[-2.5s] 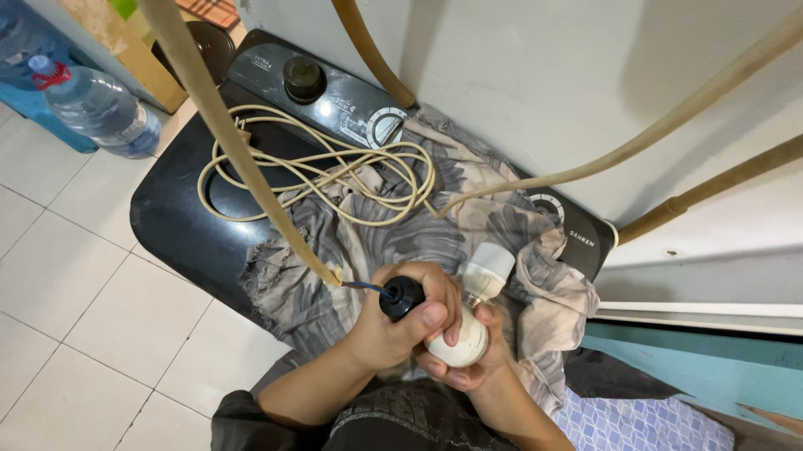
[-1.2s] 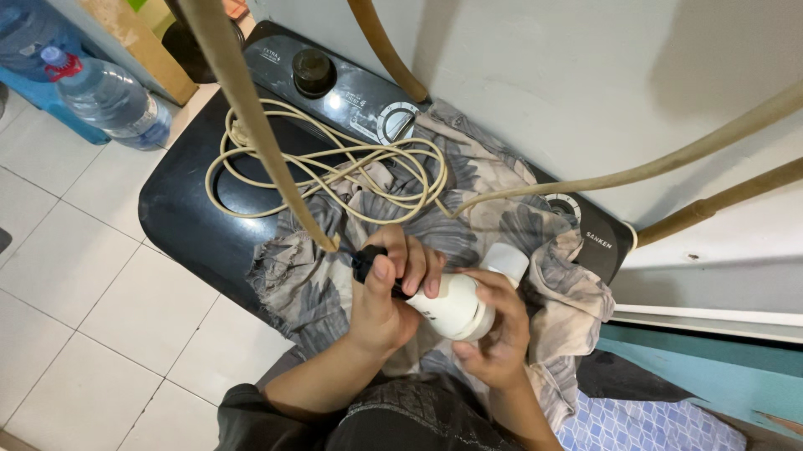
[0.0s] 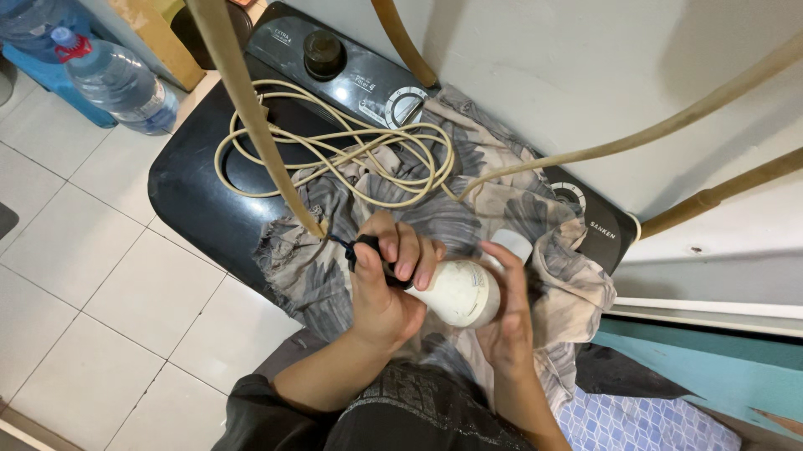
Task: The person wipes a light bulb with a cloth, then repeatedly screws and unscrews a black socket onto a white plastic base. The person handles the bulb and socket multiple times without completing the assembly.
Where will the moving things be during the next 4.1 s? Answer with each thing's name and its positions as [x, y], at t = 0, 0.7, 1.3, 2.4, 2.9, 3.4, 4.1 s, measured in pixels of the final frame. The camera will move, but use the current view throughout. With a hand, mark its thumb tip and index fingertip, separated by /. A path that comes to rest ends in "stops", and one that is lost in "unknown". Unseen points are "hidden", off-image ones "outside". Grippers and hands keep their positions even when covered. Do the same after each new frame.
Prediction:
round white bulb with handwriting: [457, 292] [451, 288] [457, 287] [462, 288] [501, 211] [488, 215] [486, 213]
left hand: [354, 255]/[388, 257] [351, 256]/[385, 256] [366, 262]/[393, 263] [368, 265]/[392, 266] [403, 266]/[387, 258] [409, 264]/[396, 266] [405, 271]/[397, 258]
right hand: [513, 321]/[487, 250] [474, 341]/[486, 265] [445, 324]/[471, 284] [479, 312]/[470, 257] [496, 217]/[517, 182] [479, 210]/[502, 185] [545, 261]/[506, 249]

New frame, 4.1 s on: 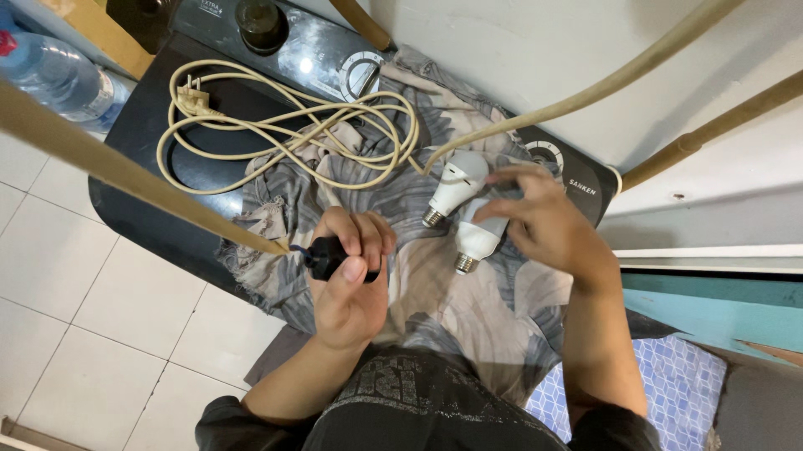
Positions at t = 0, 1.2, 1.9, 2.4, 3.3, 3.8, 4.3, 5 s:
black light socket on a cord: [330, 258] [379, 258] [370, 259] [369, 262] [354, 242] [362, 250] [374, 261] [365, 258]
cylindrical white bulb: [479, 233] [449, 293] [436, 304] [441, 300] [432, 272] [439, 276] [446, 288] [441, 289]
left hand: [360, 263]/[353, 249] [375, 279]/[393, 230] [374, 286]/[388, 236] [385, 294]/[391, 239] [368, 261]/[370, 217] [380, 271]/[378, 224] [381, 288]/[393, 235] [373, 290]/[386, 235]
right hand: [521, 224]/[479, 217] [434, 317]/[468, 251] [426, 330]/[459, 262] [462, 337]/[452, 250] [419, 304]/[466, 254] [485, 299]/[454, 237] [488, 304]/[455, 246] [476, 319]/[457, 251]

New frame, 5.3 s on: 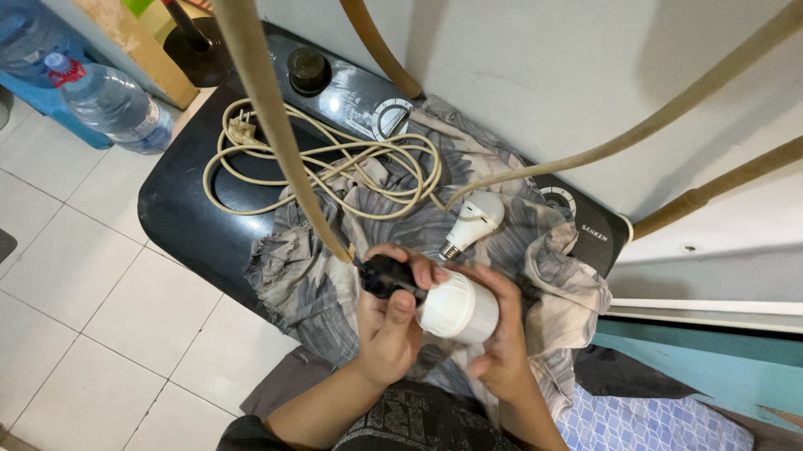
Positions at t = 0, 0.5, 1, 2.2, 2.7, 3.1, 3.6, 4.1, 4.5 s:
black light socket on a cord: [389, 278] [410, 290] [407, 285] [412, 280] [403, 280] [407, 282] [427, 294] [403, 284] [400, 275]
cylindrical white bulb: [459, 309] [471, 322] [468, 322] [472, 315] [465, 314] [464, 324] [471, 336] [458, 324] [459, 312]
left hand: [402, 298]/[405, 256] [418, 316]/[428, 273] [419, 304]/[425, 264] [426, 298]/[432, 263] [412, 304]/[424, 264] [410, 305]/[427, 264] [436, 320]/[450, 278] [414, 304]/[422, 268] [411, 293]/[414, 256]
right hand: [478, 368]/[481, 273] [509, 338]/[467, 283] [442, 349]/[478, 291] [452, 342]/[484, 283] [493, 350]/[483, 276] [519, 334]/[470, 282] [497, 353]/[474, 288] [494, 339]/[473, 273] [444, 345]/[482, 293]

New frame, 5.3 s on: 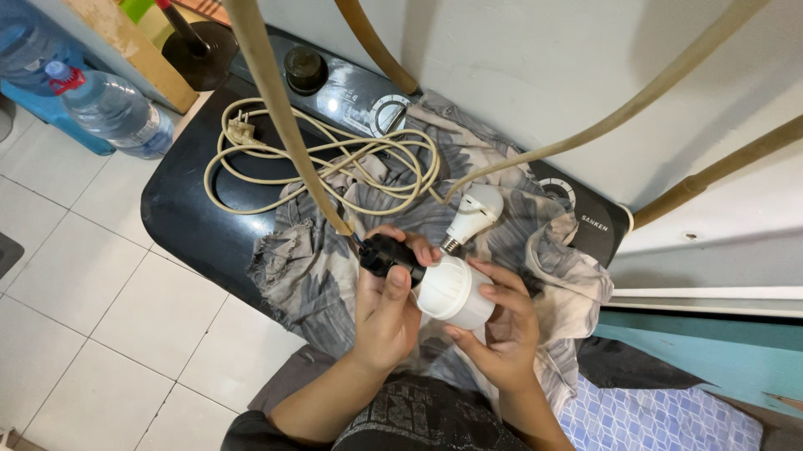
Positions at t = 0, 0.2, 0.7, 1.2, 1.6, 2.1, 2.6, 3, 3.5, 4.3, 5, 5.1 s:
cylindrical white bulb: [455, 293] [457, 294] [454, 295] [459, 297] [456, 298] [458, 294] [460, 300] [458, 297] [496, 285] [508, 254] stops
right hand: [446, 330]/[484, 291] [500, 332]/[497, 264] [446, 330]/[483, 294] [477, 331]/[478, 271] [497, 340]/[492, 264] [455, 335]/[484, 285] [492, 320]/[469, 274] [499, 334]/[485, 265] [516, 314]/[524, 258] [517, 244]/[530, 226] [495, 224]/[460, 194] [485, 216]/[459, 191]

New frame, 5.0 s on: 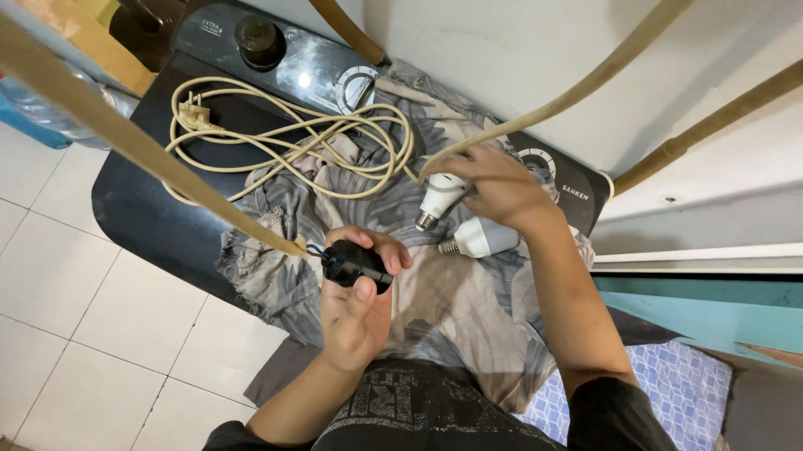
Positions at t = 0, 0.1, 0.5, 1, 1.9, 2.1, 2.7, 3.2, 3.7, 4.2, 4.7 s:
round white bulb with handwriting: [443, 194] [443, 193] [469, 204] [456, 291] [438, 309] [434, 314] [439, 308] [428, 296] [422, 294] [432, 297] [429, 300]
left hand: [365, 283]/[367, 242] [366, 285]/[368, 242] [352, 287]/[367, 239] [342, 280]/[363, 231] [370, 291]/[388, 242] [371, 301]/[386, 249] [358, 304]/[373, 255] [349, 292]/[355, 243] [349, 293]/[353, 244] [354, 287]/[369, 240] [350, 292]/[361, 243]
right hand: [470, 201]/[431, 173] [459, 193]/[429, 169] [484, 222]/[474, 173] [453, 321]/[464, 259] [442, 329]/[446, 267] [456, 323]/[435, 268] [473, 339]/[439, 271] [414, 334]/[450, 261] [450, 348]/[452, 243] [463, 335]/[452, 258] [414, 338]/[449, 263]

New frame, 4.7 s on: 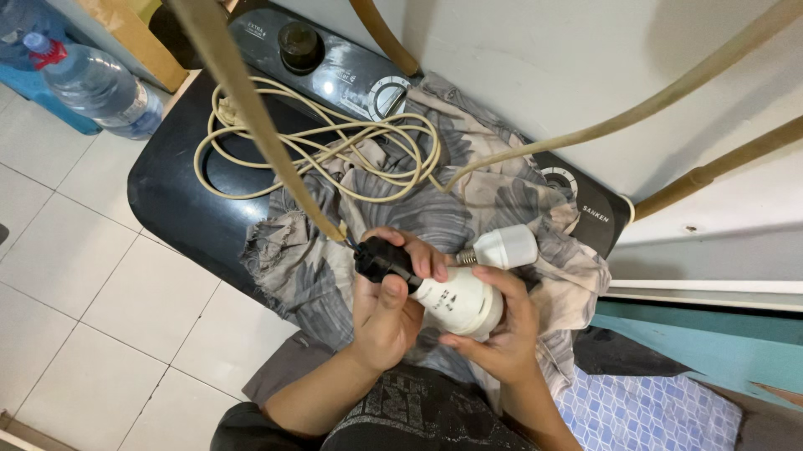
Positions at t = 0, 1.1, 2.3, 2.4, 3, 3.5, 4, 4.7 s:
black light socket on a cord: [385, 263] [397, 263] [409, 268] [402, 256] [415, 272] [412, 276] [400, 262] [401, 259]
round white bulb with handwriting: [462, 302] [466, 300] [465, 302] [463, 296] [468, 312] [472, 315] [466, 295] [470, 292]
left hand: [391, 286]/[401, 240] [409, 287]/[415, 243] [425, 288]/[429, 248] [406, 273]/[418, 237] [419, 290]/[434, 256] [427, 304]/[437, 263] [414, 279]/[415, 244] [410, 272]/[413, 237]
right hand: [439, 340]/[479, 269] [495, 335]/[475, 258] [452, 332]/[460, 269] [496, 331]/[466, 253] [516, 305]/[465, 257] [490, 335]/[475, 271] [520, 309]/[471, 251] [503, 336]/[493, 257]

